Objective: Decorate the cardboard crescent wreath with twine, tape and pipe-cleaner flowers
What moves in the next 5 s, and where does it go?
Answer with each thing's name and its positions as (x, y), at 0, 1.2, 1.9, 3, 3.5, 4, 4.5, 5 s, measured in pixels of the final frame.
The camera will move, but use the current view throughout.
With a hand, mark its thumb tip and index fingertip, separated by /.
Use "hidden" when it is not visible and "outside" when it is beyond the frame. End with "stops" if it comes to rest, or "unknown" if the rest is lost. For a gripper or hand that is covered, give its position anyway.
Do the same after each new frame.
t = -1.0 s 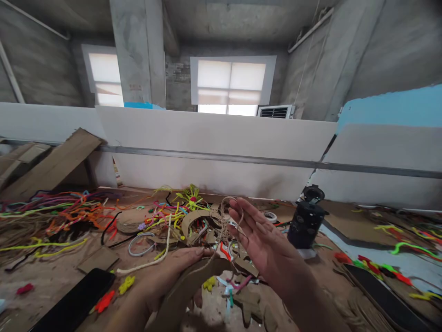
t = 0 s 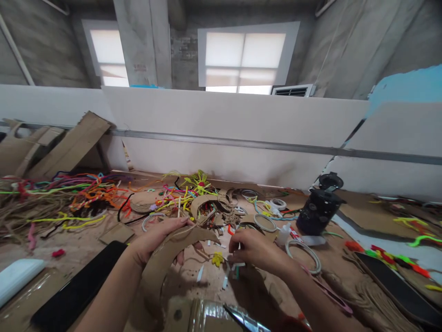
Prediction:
twine-covered cardboard crescent: (166, 253) (182, 260) (205, 206) (199, 214) stops
twine hanging string: (215, 231) (210, 217) (229, 203) (224, 219) (224, 216) (224, 216) (220, 218) (223, 221)
left hand: (190, 220)/(200, 227) (204, 225)/(203, 246) (212, 218)/(213, 222) (213, 222)/(208, 225) (212, 223)/(208, 225) (212, 225)/(210, 226) (217, 227)/(212, 230) (217, 228)/(212, 228)
right hand: (235, 257)/(232, 258) (220, 260)/(220, 258) (229, 222)/(232, 227) (231, 229)/(226, 232) (236, 226)/(225, 223) (232, 227)/(221, 222) (226, 233)/(216, 231) (230, 230)/(223, 227)

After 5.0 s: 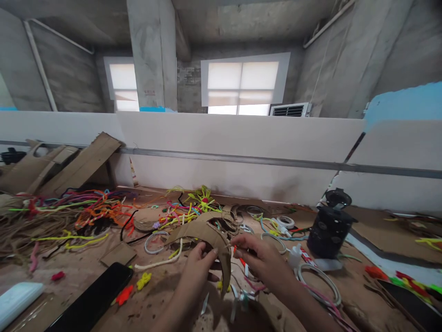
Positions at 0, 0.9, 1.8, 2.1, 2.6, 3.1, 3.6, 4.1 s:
twine hanging string: (230, 242) (229, 249) (229, 252) (230, 251) (231, 251) (231, 251) (231, 255) (231, 255)
left hand: (223, 249)/(219, 249) (225, 250)/(219, 251) (227, 254)/(221, 250) (229, 254)/(221, 248) (229, 255)/(220, 251) (229, 256)/(223, 248) (231, 257)/(223, 252) (232, 258)/(225, 250)
right hand: (237, 252)/(230, 248) (233, 253)/(234, 258) (234, 256)/(235, 260) (237, 253)/(236, 255) (237, 252)/(236, 254) (234, 248)/(237, 247) (232, 256)/(235, 255) (233, 256)/(235, 254)

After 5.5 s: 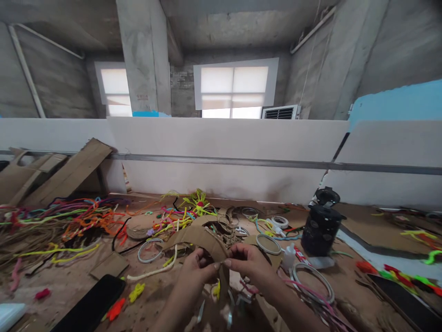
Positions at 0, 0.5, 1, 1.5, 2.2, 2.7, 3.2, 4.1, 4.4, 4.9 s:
twine-covered cardboard crescent: (203, 238) (202, 237) (204, 236) (205, 233) (204, 229) (197, 234) (205, 247) (229, 285) (223, 278) (208, 290)
twine hanging string: (222, 262) (223, 261) (224, 260) (227, 262) (242, 246) (266, 242) (279, 225) (252, 210) (244, 186) (240, 154)
left hand: (223, 265)/(218, 258) (221, 263)/(216, 257) (222, 263)/(218, 257) (218, 266)/(219, 256) (210, 265)/(213, 264) (205, 258)/(211, 252) unknown
right hand: (225, 263)/(229, 261) (225, 262)/(229, 262) (225, 260)/(226, 257) (228, 252)/(231, 252) (250, 235)/(251, 232) (280, 236)/(278, 224) (303, 214)/(295, 211) (283, 194)/(263, 179) (262, 173)/(249, 165) (238, 148)/(226, 141)

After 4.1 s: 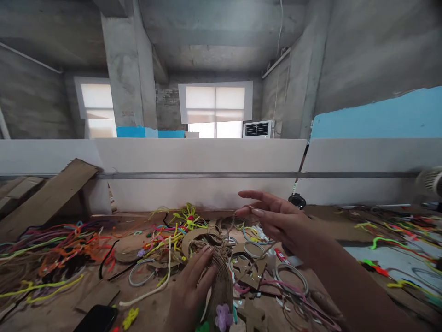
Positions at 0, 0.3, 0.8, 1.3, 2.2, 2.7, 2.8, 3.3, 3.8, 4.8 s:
twine-covered cardboard crescent: (221, 290) (215, 281) (204, 286) (206, 255) (212, 261) (186, 247) (178, 245) (184, 248) (191, 252) (214, 260)
twine hanging string: (233, 221) (226, 204) (221, 181) (207, 184) (211, 207) (218, 229) (212, 237) hidden hidden hidden
small yellow pipe-cleaner flower: (212, 301) (212, 301) (212, 301) (212, 301) (212, 301) (212, 301) (212, 301) (214, 301) (217, 281) (221, 273)
left hand: (205, 277)/(215, 268) (196, 268)/(210, 255) (183, 255)/(186, 236) (209, 266)/(206, 243) (216, 272)/(220, 274) (185, 254)/(182, 248) (177, 251)/(174, 245) (185, 252)/(183, 248) (193, 258)/(192, 256) (218, 280)/(218, 281)
right hand: (253, 208)/(240, 196) (236, 194)/(229, 188) (220, 177)/(211, 171) (204, 178)/(196, 172) (227, 212)/(220, 206) (237, 236)/(232, 230) (235, 244)/(230, 239) (221, 307)/(214, 301) (223, 283)/(225, 289) (225, 271)/(223, 273)

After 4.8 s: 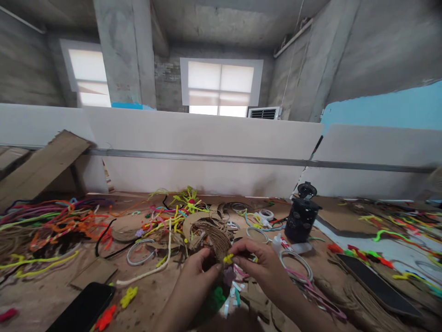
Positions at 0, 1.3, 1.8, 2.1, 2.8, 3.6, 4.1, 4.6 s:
left hand: (225, 266)/(224, 267) (230, 269)/(228, 266) (231, 267)/(229, 263) (231, 268)/(229, 261) (225, 256)/(223, 258) (228, 259)/(224, 251) (226, 259)/(224, 256) (232, 257)/(226, 252)
right hand: (232, 258)/(229, 259) (233, 256)/(233, 256) (233, 258)/(232, 259) (233, 257)/(232, 259) (232, 257)/(233, 250) (228, 253)/(231, 255) stops

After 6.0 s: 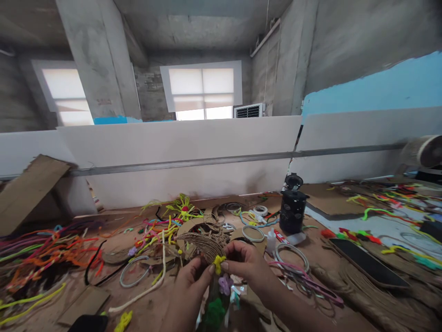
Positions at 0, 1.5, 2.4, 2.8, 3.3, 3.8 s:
twine-covered cardboard crescent: (211, 251) (206, 255) (206, 255) (208, 250) (200, 285) (182, 307)
left hand: (221, 263)/(220, 264) (215, 259)/(212, 264) (211, 256)/(210, 264) (215, 257)/(211, 244) (200, 252)/(205, 247) (191, 254)/(195, 249)
right hand: (219, 268)/(223, 258) (215, 274)/(219, 269) (216, 271)/(222, 269) (221, 266)/(222, 268) (226, 256)/(223, 249) (220, 269)/(222, 270)

